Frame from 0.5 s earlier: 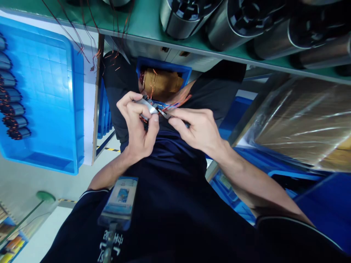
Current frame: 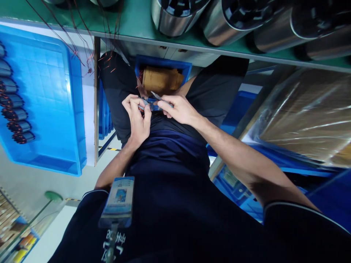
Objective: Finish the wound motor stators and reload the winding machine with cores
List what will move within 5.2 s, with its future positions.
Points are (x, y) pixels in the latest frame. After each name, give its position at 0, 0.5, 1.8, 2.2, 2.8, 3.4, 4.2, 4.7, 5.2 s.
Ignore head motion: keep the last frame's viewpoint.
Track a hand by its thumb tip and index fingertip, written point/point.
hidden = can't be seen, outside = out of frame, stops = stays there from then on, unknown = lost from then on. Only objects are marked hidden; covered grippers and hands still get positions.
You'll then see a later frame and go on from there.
blue-handled wire cutters: (161, 99) (183, 127) (183, 131) (185, 134) (183, 123) (182, 127) (173, 118) (161, 125) (153, 130)
copper-wound stator: (144, 107) (155, 124) (152, 123) (153, 124) (152, 119) (160, 125) (119, 122) (34, 158) (37, 148)
left hand: (147, 107)/(143, 107) (141, 126)/(161, 106) (146, 127)/(155, 107) (152, 133)/(157, 108) (154, 124)/(151, 110) (155, 117)/(152, 118) (98, 121)/(106, 113) (43, 153)/(19, 157) (41, 152)/(22, 147)
right hand: (153, 104)/(157, 111) (162, 143)/(169, 133) (179, 131)/(161, 113) (181, 132)/(161, 117) (180, 125)/(164, 110) (181, 130)/(161, 110) (171, 122)/(157, 111) unknown

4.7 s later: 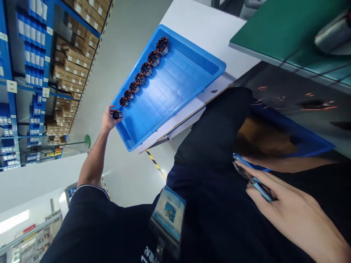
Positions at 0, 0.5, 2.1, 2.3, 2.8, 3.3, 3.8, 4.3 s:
blue-handled wire cutters: (262, 189) (234, 180) hidden hidden hidden outside outside outside
copper-wound stator: (116, 115) (119, 109) (131, 109) stops
copper-wound stator: hidden hidden (324, 206) (325, 194) (334, 196) (344, 198) outside outside
left hand: (125, 117)/(115, 109) (121, 114)/(117, 104) (330, 238)/outside (336, 229)/outside unknown

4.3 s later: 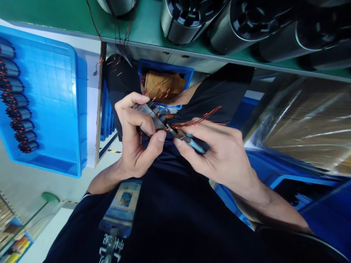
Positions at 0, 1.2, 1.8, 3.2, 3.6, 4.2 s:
blue-handled wire cutters: (186, 138) (190, 115) (187, 132) (189, 139) (188, 132) (185, 134)
copper-wound stator: (151, 119) (162, 116) (155, 119) (159, 129) (158, 126) (164, 133)
left hand: (163, 135)/(152, 129) (148, 139)/(154, 97) (154, 130)/(157, 103) (159, 134)/(165, 113) (160, 136)/(159, 114) (155, 126)/(161, 126)
right hand: (174, 140)/(167, 136) (166, 135)/(168, 127) (183, 134)/(165, 120) (181, 135)/(165, 122) (182, 132)/(167, 118) (182, 134)/(165, 114)

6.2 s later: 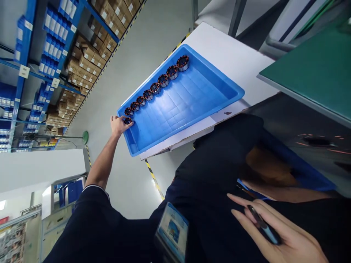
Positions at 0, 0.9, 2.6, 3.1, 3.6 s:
blue-handled wire cutters: (263, 225) (228, 219) hidden hidden outside
left hand: (135, 122)/(127, 120) (286, 142)/(283, 72) outside outside/(340, 224) unknown
right hand: (232, 210)/(226, 198) (214, 214)/(209, 197) unknown

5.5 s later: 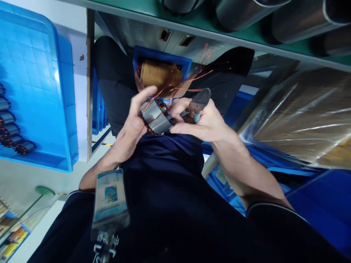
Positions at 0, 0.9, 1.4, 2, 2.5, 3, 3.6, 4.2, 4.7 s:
blue-handled wire cutters: (197, 106) (187, 134) (188, 128) (189, 133) (180, 114) (187, 110) (196, 119) (188, 123) (174, 110)
copper-wound stator: (156, 117) (152, 120) (155, 117) (159, 123) (160, 113) (161, 111) (164, 118) (166, 119) (157, 112)
right hand: (166, 133)/(165, 121) (184, 133)/(159, 113) (180, 127)/(161, 111) (182, 130)/(164, 110) (170, 116)/(162, 109) (177, 112)/(168, 100) (193, 119)/(178, 91) (181, 121)/(166, 99) (168, 112)/(159, 98)

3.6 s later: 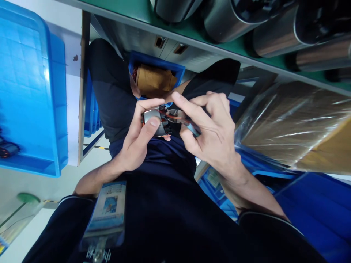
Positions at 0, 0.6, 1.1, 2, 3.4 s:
blue-handled wire cutters: (188, 124) (180, 128) (168, 114) (164, 159) (126, 136)
copper-wound stator: (157, 122) (159, 123) (151, 115) (137, 148) outside
left hand: (157, 123)/(162, 104) (152, 112)/(154, 111) (147, 103)/(146, 109) (142, 176)/(92, 143) (57, 136)/(45, 131)
right hand: (184, 124)/(170, 97) (174, 126)/(159, 103) (162, 116)/(153, 102) (135, 160)/(141, 161) (115, 145)/(115, 137)

